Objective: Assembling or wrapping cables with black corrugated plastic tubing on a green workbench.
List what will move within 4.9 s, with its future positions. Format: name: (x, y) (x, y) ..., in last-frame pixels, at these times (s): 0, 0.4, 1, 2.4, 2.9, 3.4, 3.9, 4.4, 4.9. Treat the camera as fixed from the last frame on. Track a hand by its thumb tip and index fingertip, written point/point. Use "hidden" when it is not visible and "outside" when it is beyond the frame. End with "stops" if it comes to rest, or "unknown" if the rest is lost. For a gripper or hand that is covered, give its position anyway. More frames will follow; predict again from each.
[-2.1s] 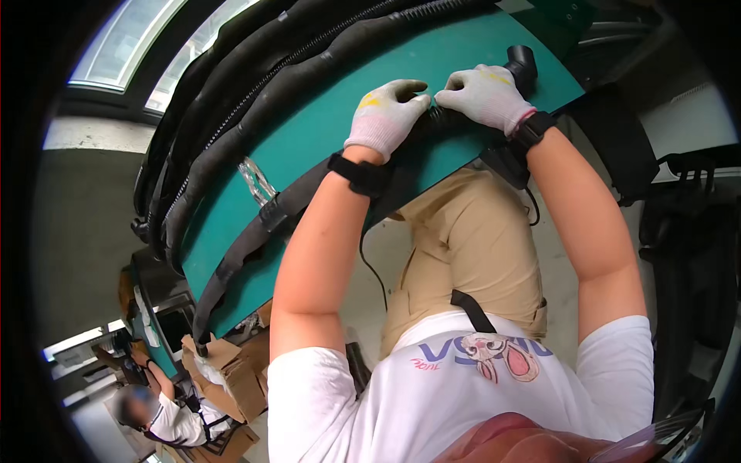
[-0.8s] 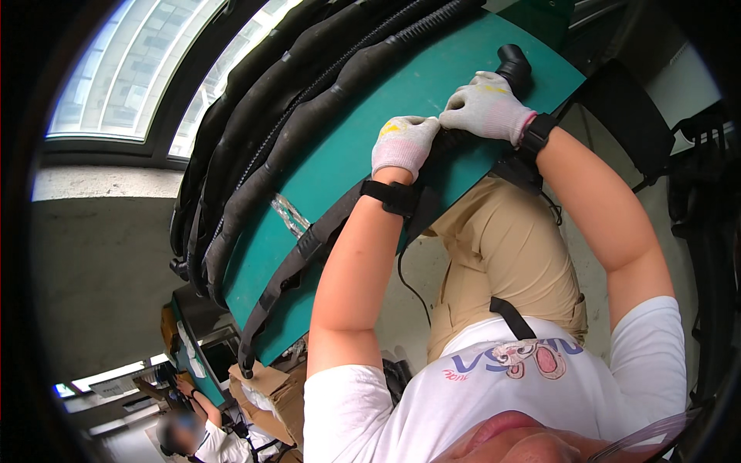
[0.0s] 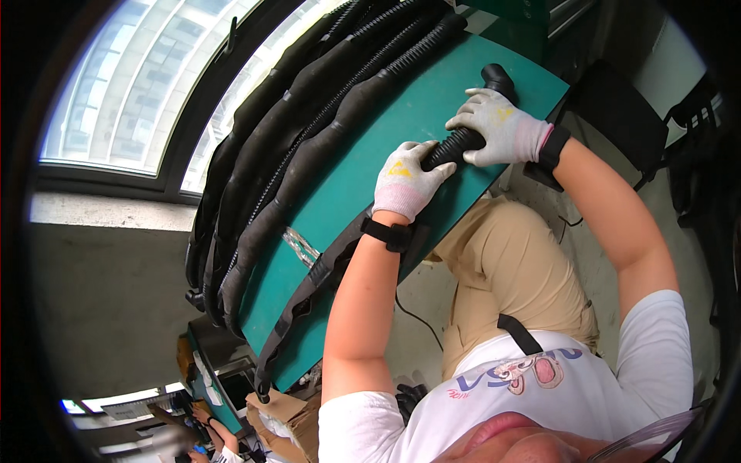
black corrugated hose with fabric sleeve: (353, 234) (350, 235) (370, 216) (365, 211) (354, 218) (351, 215) stops
left hand: (453, 168)/(434, 145) (449, 158)/(430, 138) (461, 148)/(439, 134) (456, 162)/(437, 130) (452, 154)/(432, 127) (449, 148)/(431, 128) (432, 155)/(413, 130) (436, 157)/(418, 133) (432, 144)/(415, 129)
right hand: (467, 153)/(453, 124) (458, 146)/(461, 125) (459, 121)/(460, 118) (461, 117)/(457, 115) (454, 124)/(442, 117) (455, 127)/(433, 113) (440, 128)/(429, 117) (435, 123)/(427, 119) (425, 114)/(427, 113)

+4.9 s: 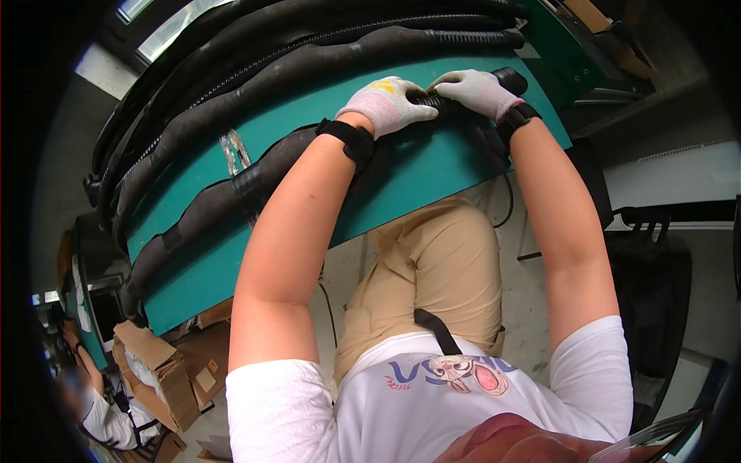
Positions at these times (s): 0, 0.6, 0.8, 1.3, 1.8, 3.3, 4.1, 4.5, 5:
black corrugated hose with fabric sleeve: (298, 146) (289, 151) (290, 151) (290, 151) (292, 151) (295, 148) (274, 166) (292, 168) (304, 166)
left hand: (436, 119)/(419, 97) (412, 81)/(409, 78) (405, 74)/(402, 72) (397, 72)/(398, 69) (425, 111)/(421, 91) (409, 92)/(404, 88) (431, 125)/(423, 98) (451, 130)/(440, 100) (452, 133)/(443, 116)
right hand: (436, 90)/(433, 91) (434, 96)/(438, 91) (430, 92)/(436, 91) (415, 92)/(440, 88) (439, 101)/(441, 98) (435, 105)/(425, 96) (495, 127)/(497, 95) (485, 137)/(485, 107) (469, 135)/(471, 114)

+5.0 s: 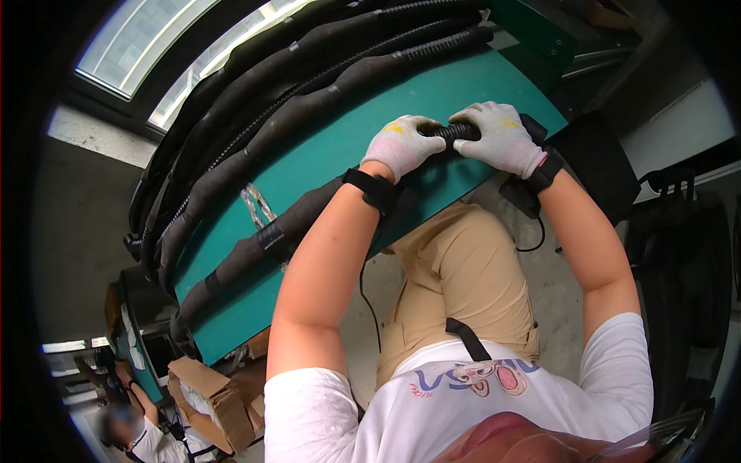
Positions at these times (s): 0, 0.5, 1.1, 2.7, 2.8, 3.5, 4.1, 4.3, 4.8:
left hand: (442, 145)/(434, 130) (439, 131)/(434, 128) (436, 124)/(432, 125) (449, 154)/(437, 131) (448, 150)/(436, 130) (439, 131)/(432, 129) (449, 149)/(435, 128) (454, 136)/(439, 123) (455, 147)/(442, 125)
right hand: (459, 142)/(458, 121) (448, 120)/(460, 120) (454, 145)/(453, 124) (461, 148)/(453, 119) (463, 147)/(452, 118) (454, 126)/(449, 123) (471, 144)/(469, 116) (467, 144)/(470, 118) (459, 119)/(468, 118)

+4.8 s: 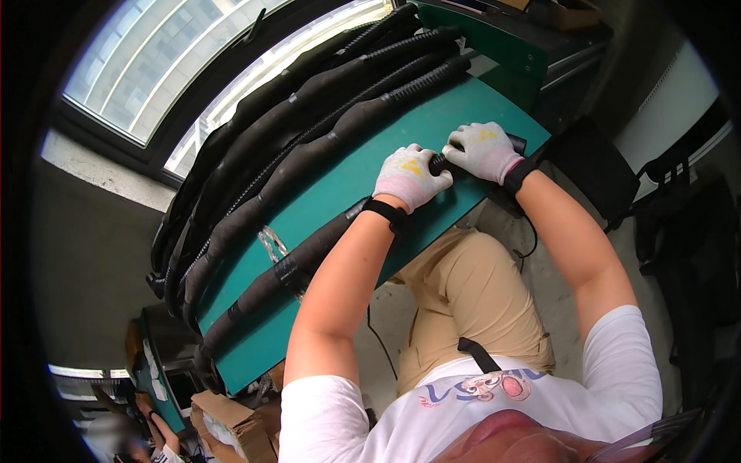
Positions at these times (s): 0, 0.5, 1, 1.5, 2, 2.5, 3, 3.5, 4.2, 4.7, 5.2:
left hand: (446, 176)/(432, 158) (439, 154)/(428, 153) (442, 173)/(430, 160) (444, 179)/(435, 154) (441, 179)/(434, 151) (444, 179)/(428, 158) (444, 175)/(428, 157) (445, 179)/(423, 164) (441, 176)/(427, 149) (441, 164)/(434, 162) (445, 183)/(435, 161)
right hand: (447, 150)/(456, 147) (452, 173)/(453, 150) (443, 154)/(450, 150) (445, 156)/(444, 153) (456, 171)/(446, 154) (452, 166)/(446, 152) (449, 162)/(445, 154) (444, 150)/(445, 146) (468, 162)/(452, 135) (469, 179)/(452, 146) (466, 172)/(453, 143)

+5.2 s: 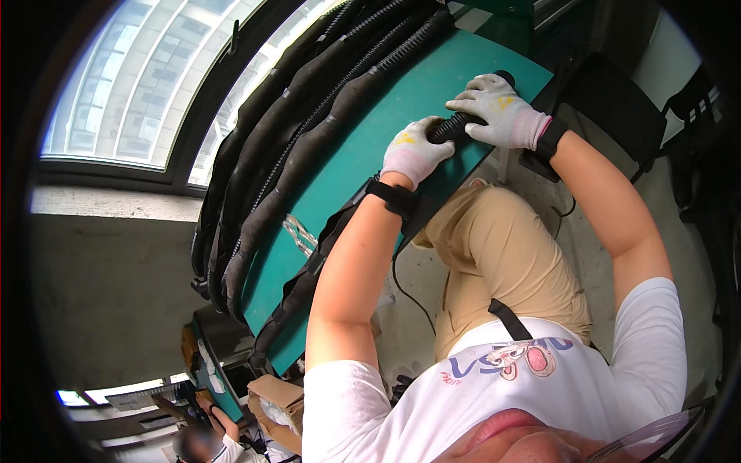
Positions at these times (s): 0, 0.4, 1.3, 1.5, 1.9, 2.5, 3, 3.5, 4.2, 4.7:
black corrugated hose with fabric sleeve: (343, 223) (355, 218) (350, 226) (346, 231) (350, 230) (356, 231) (343, 227) (343, 234) stops
left hand: (451, 143)/(440, 121) (454, 150)/(438, 126) (452, 121)/(439, 124) (451, 126)/(435, 121) (453, 149)/(434, 125) (460, 152)/(439, 131) (433, 162)/(413, 139) (449, 139)/(440, 125) (449, 148)/(441, 125) (450, 158)/(444, 126)
right hand: (470, 128)/(452, 101) (468, 126)/(461, 113) (477, 134)/(464, 110) (480, 133)/(463, 106) (473, 135)/(454, 115) (458, 122)/(456, 124) (471, 132)/(449, 111) (471, 135)/(453, 113) (469, 135)/(456, 119) (453, 126)/(455, 121)

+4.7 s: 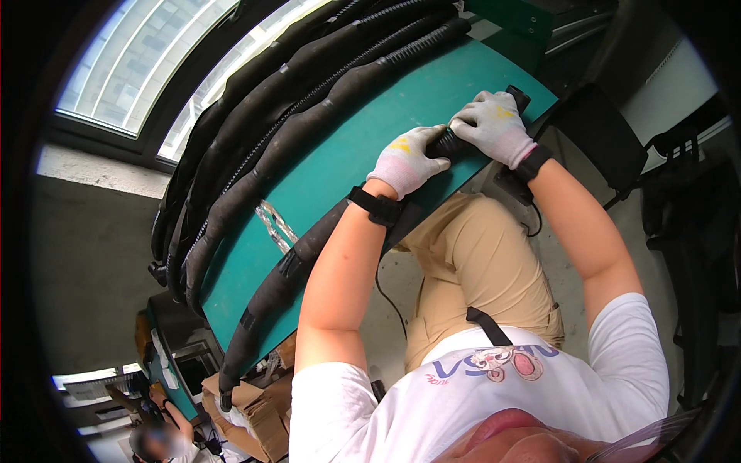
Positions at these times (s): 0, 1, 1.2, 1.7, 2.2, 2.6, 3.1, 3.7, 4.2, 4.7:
left hand: (446, 161)/(444, 129) (449, 158)/(441, 120) (447, 157)/(430, 111) (451, 143)/(438, 132) (447, 130)/(433, 128) (441, 126)/(429, 130) (443, 133)/(437, 133) (441, 130)/(434, 130) (447, 139)/(440, 139) (467, 166)/(443, 143)
right hand: (455, 130)/(456, 126) (463, 138)/(452, 121) (450, 129)/(454, 125) (462, 129)/(454, 124) (473, 145)/(450, 115) (471, 138)/(451, 116) (454, 130)/(456, 127) (464, 150)/(453, 127) (461, 158)/(451, 129) (453, 162)/(457, 136)

